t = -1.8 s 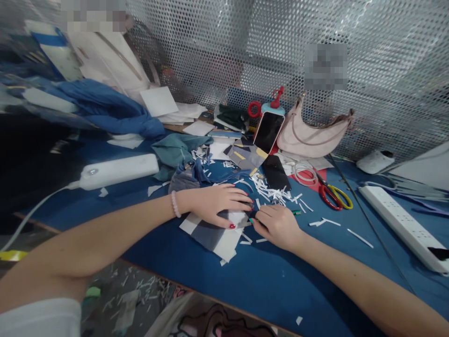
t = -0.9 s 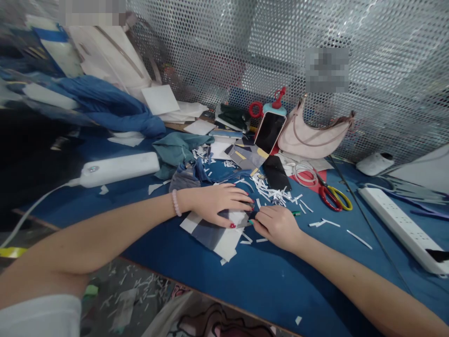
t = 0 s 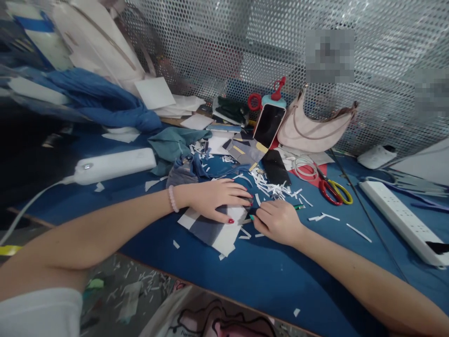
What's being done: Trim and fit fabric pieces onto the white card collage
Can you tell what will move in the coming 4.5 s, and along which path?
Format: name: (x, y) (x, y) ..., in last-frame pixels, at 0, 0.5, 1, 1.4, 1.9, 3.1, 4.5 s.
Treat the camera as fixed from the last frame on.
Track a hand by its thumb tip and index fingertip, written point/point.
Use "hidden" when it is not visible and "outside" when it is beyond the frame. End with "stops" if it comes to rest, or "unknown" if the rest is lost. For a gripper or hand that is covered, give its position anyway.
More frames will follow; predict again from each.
left hand: (231, 222)/(249, 206) (233, 223)/(250, 207) (232, 223)/(250, 207) (232, 222)/(250, 207) (232, 222)/(250, 206) (232, 221)/(250, 206) (227, 200)/(227, 183)
right hand: (254, 211)/(260, 221) (256, 210)/(262, 220) (256, 210)/(262, 221) (256, 210)/(262, 221) (257, 211)/(264, 222) (250, 214)/(260, 221) (269, 212)/(251, 205)

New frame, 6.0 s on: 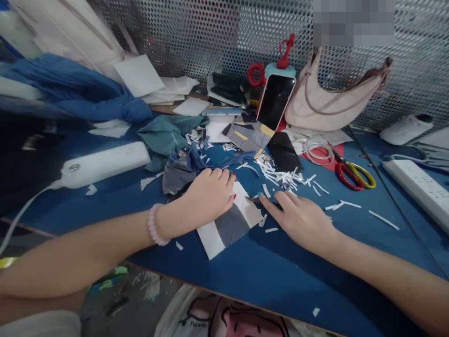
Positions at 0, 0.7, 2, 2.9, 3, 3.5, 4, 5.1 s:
white card with grey bird collage: (225, 219) (225, 219) (225, 219) (224, 208) (225, 207) (228, 206) stops
green craft knife: (279, 207) (278, 207) (280, 204) (273, 201) (271, 201) (270, 196) (271, 195) (271, 188)
left hand: (232, 193)/(232, 175) (233, 192)/(233, 174) (232, 193)/(233, 175) (224, 202)/(235, 201) (226, 203)/(237, 201) (226, 206)/(238, 203) (225, 208)/(237, 205) (223, 208)/(235, 206)
right hand: (280, 203)/(261, 196) (279, 204)/(260, 197) (278, 201)/(261, 195) (275, 205)/(255, 198) (274, 206)/(254, 199) (270, 204)/(252, 197) (270, 203)/(255, 196) (277, 192)/(258, 191)

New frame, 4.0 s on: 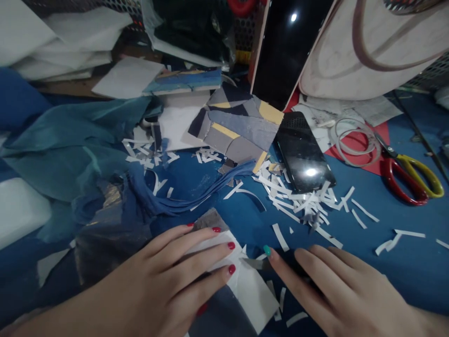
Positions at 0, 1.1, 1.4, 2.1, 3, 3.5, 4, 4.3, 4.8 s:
white card with grey bird collage: (220, 295) (221, 290) (220, 291) (221, 290) (217, 289) (214, 293) (209, 302) (206, 323) hidden
green craft knife: (298, 271) (301, 264) (301, 264) (300, 265) (306, 265) (316, 256) (317, 247) (320, 251) hidden
left hand: (213, 300)/(235, 277) (210, 291)/(232, 277) (208, 293)/(233, 277) (210, 292)/(233, 278) (201, 286)/(237, 264) (188, 271)/(224, 231) (195, 277)/(222, 230) (197, 292)/(220, 228) unknown
right hand: (297, 286)/(263, 256) (316, 282)/(269, 252) (309, 280)/(267, 249) (292, 278)/(265, 253) (303, 270)/(270, 248) (312, 252)/(276, 231) (305, 241)/(274, 227) (309, 241)/(277, 228) unknown

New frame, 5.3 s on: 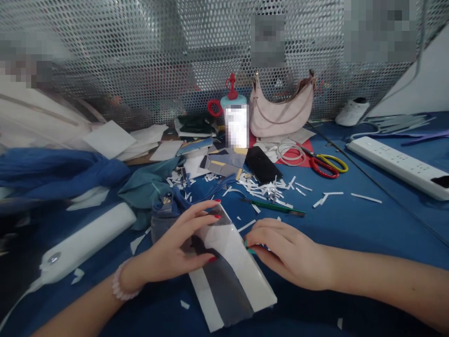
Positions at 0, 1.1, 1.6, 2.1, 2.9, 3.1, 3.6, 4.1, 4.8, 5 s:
left hand: (212, 246)/(223, 220) (212, 248)/(222, 231) stops
right hand: (253, 242)/(245, 251) (258, 248)/(247, 256) stops

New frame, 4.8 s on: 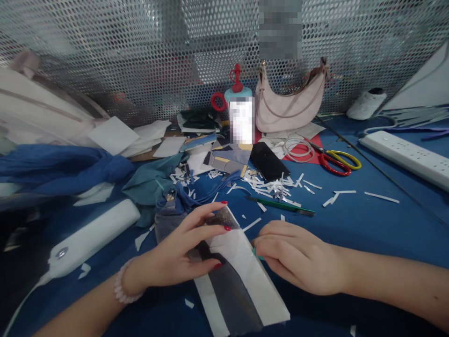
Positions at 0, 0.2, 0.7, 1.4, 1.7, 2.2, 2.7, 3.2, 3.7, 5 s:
right hand: (266, 255)/(253, 260) (266, 254)/(253, 259) (264, 250)/(254, 259) (265, 252)/(252, 259) (266, 251)/(253, 260) (267, 246)/(256, 258) (266, 249)/(255, 258) (264, 248)/(255, 259) (267, 248)/(256, 259) (248, 254)/(261, 252)

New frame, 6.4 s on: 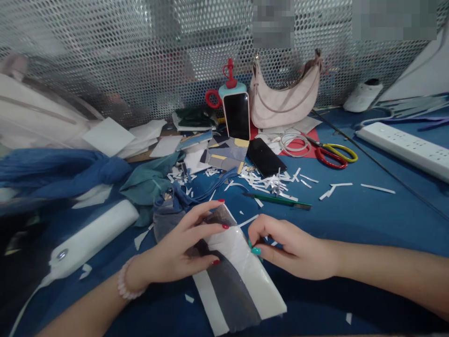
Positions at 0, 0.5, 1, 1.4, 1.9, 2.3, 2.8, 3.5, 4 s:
white card with grey bird collage: (233, 271) (234, 270) (233, 270) (234, 270) (234, 270) (233, 267) (223, 269) stops
teal fabric piece: (147, 181) (147, 181) (147, 181) (147, 181) (147, 181) (147, 181) (151, 185) (64, 103) (27, 119)
left hand: (213, 246)/(226, 230) (216, 246)/(227, 231) (216, 248)/(226, 232) (216, 247)/(227, 230) (215, 247)/(228, 231) (215, 240)/(228, 222) (152, 177)/(156, 169) outside outside
right hand: (252, 246)/(256, 249) (247, 246)/(256, 248) (252, 236)/(259, 242) (248, 248)/(257, 249) (246, 245)/(257, 248) (253, 227)/(257, 228) (257, 219)/(246, 220) (254, 228)/(240, 233) (254, 230)/(227, 224)

